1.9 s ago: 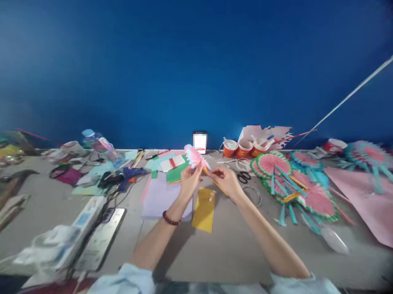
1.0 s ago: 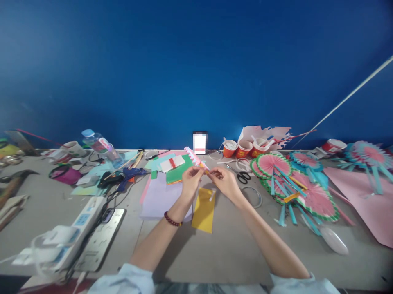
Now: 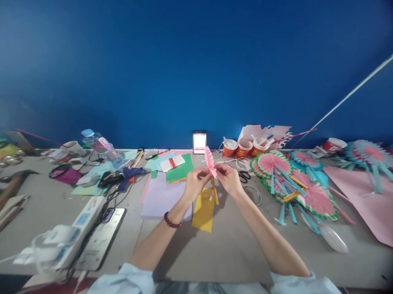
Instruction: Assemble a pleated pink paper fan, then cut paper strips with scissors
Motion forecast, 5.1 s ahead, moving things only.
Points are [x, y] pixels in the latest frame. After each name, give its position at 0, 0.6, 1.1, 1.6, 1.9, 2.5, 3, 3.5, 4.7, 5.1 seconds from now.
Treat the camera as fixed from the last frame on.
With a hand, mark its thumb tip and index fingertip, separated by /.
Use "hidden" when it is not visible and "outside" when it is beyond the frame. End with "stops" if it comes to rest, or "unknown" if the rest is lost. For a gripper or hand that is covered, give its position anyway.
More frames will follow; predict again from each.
yellow paper sheet: [204, 211] [204, 211] [204, 211] [204, 211] [204, 211] [204, 211] [204, 211] [204, 212] [210, 173] [210, 174]
left hand: [213, 174]/[212, 176] [217, 179]/[213, 178] [219, 181]/[215, 177] [212, 171]/[212, 174] [213, 175]/[212, 174] [206, 176]/[206, 177] [204, 191]/[204, 186] [206, 195]/[206, 191] [202, 169]/[201, 170] [201, 173]/[202, 173]
right hand: [212, 170]/[212, 171] [214, 166]/[216, 168] [215, 166]/[216, 168] [211, 170]/[213, 169] [213, 169]/[214, 168] [219, 169]/[217, 169] [219, 172]/[216, 173] [215, 192]/[214, 192] [221, 176]/[221, 175] [223, 175]/[223, 174]

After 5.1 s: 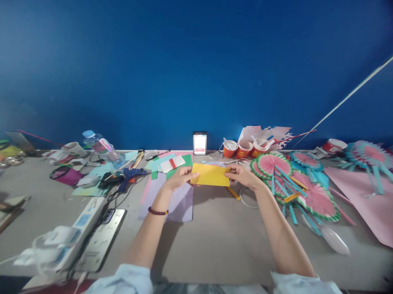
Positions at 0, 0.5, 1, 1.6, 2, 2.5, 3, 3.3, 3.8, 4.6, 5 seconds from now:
yellow paper sheet: [211, 175] [211, 170] [212, 194] [208, 200] [209, 191] [206, 192] [205, 193] [207, 199] [205, 194] stops
left hand: [201, 174]/[202, 173] [198, 169]/[201, 168] [199, 168]/[210, 182] [218, 182]/[224, 197] [222, 187]/[219, 193] [220, 185]/[220, 188] [215, 177]/[212, 180] [216, 176]/[215, 178] [212, 173]/[212, 176] stops
right hand: [223, 175]/[224, 175] [225, 171]/[224, 167] [228, 178]/[226, 178] [219, 182]/[217, 181] [221, 172]/[218, 176] [219, 181]/[219, 183] [216, 177]/[215, 180] [215, 176]/[215, 177] [215, 175]/[212, 169] stops

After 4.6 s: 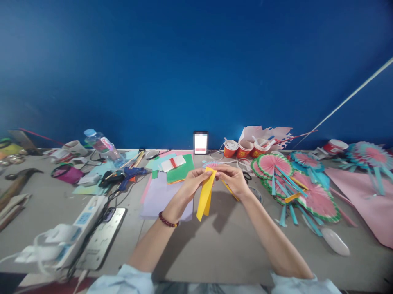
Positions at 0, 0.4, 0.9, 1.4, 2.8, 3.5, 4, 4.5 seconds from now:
yellow paper sheet: [206, 194] [206, 194] [207, 192] [206, 190] [208, 188] [207, 190] [211, 190] [215, 184]
left hand: [213, 171]/[213, 177] [212, 172]/[213, 177] [215, 173]/[214, 177] [213, 171]/[213, 176] [212, 172]/[212, 173] [213, 174]/[213, 176] [219, 179]/[217, 182] [219, 181]/[216, 185]
right hand: [215, 173]/[212, 169] [216, 172]/[211, 168] [214, 171]/[214, 172] [215, 170]/[216, 171] [215, 173]/[213, 173] [213, 176]/[210, 172] [219, 168]/[220, 170] [226, 163]/[227, 165]

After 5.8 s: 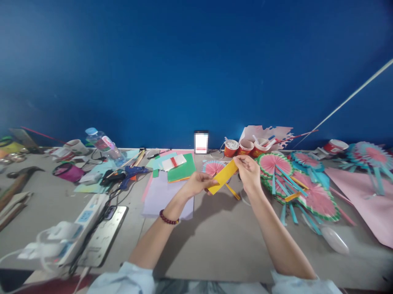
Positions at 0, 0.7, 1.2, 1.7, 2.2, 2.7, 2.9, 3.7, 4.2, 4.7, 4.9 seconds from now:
yellow paper sheet: [222, 177] [224, 176] [210, 189] [209, 190] [229, 174] [220, 175] [217, 173] [218, 173] [209, 196] [214, 181] [205, 186]
left hand: [220, 182]/[216, 187] [215, 185]/[218, 185] [215, 175]/[215, 184] [217, 176]/[212, 187] [215, 177]/[215, 187] [217, 180]/[208, 175] [213, 174]/[206, 174] [205, 175]/[209, 172] [215, 184]/[219, 184] [217, 182]/[217, 180] [216, 179]/[216, 179]
right hand: [233, 157]/[234, 160] [235, 156]/[236, 159] [216, 169]/[216, 169] [216, 173]/[217, 175] [240, 159]/[240, 162] [230, 162]/[231, 164] [227, 169]/[228, 166] [236, 169]/[233, 167] [226, 187]/[221, 185] [223, 180]/[217, 173] [221, 178]/[218, 172]

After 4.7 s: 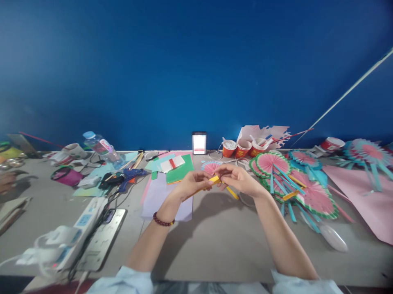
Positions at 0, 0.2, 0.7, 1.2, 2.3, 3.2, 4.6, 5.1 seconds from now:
yellow paper sheet: [211, 181] [201, 187] [203, 191] [209, 176] [207, 181] [209, 175] [212, 174] [209, 173]
left hand: [214, 183]/[214, 181] [213, 179]/[213, 179] [214, 178]/[218, 180] [214, 179]/[212, 176] [212, 176]/[210, 184] [208, 176]/[208, 184] [214, 176]/[216, 183] [211, 173]/[211, 174]
right hand: [220, 180]/[214, 173] [218, 179]/[215, 173] [215, 179]/[212, 173] [215, 175]/[214, 171] [212, 176]/[211, 174] [217, 181]/[212, 167] [215, 172]/[214, 168] [215, 173]/[214, 171]

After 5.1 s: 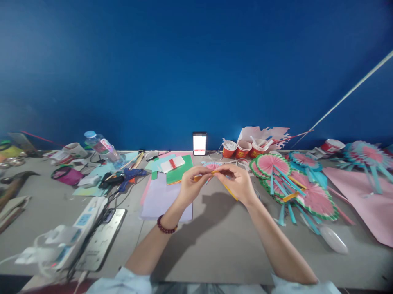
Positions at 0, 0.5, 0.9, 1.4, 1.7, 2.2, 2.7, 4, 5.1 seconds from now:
yellow paper sheet: [209, 174] [213, 173] [213, 174] [213, 173] [214, 172] [213, 173] [214, 170] [215, 170] [224, 168]
right hand: [215, 173]/[215, 171] [217, 174]/[216, 171] [217, 175]/[216, 172] [216, 176]/[216, 172] [215, 174]/[214, 170] [215, 171]/[214, 172] [228, 162]/[228, 162] [229, 160]/[230, 161] [242, 155]/[241, 157]

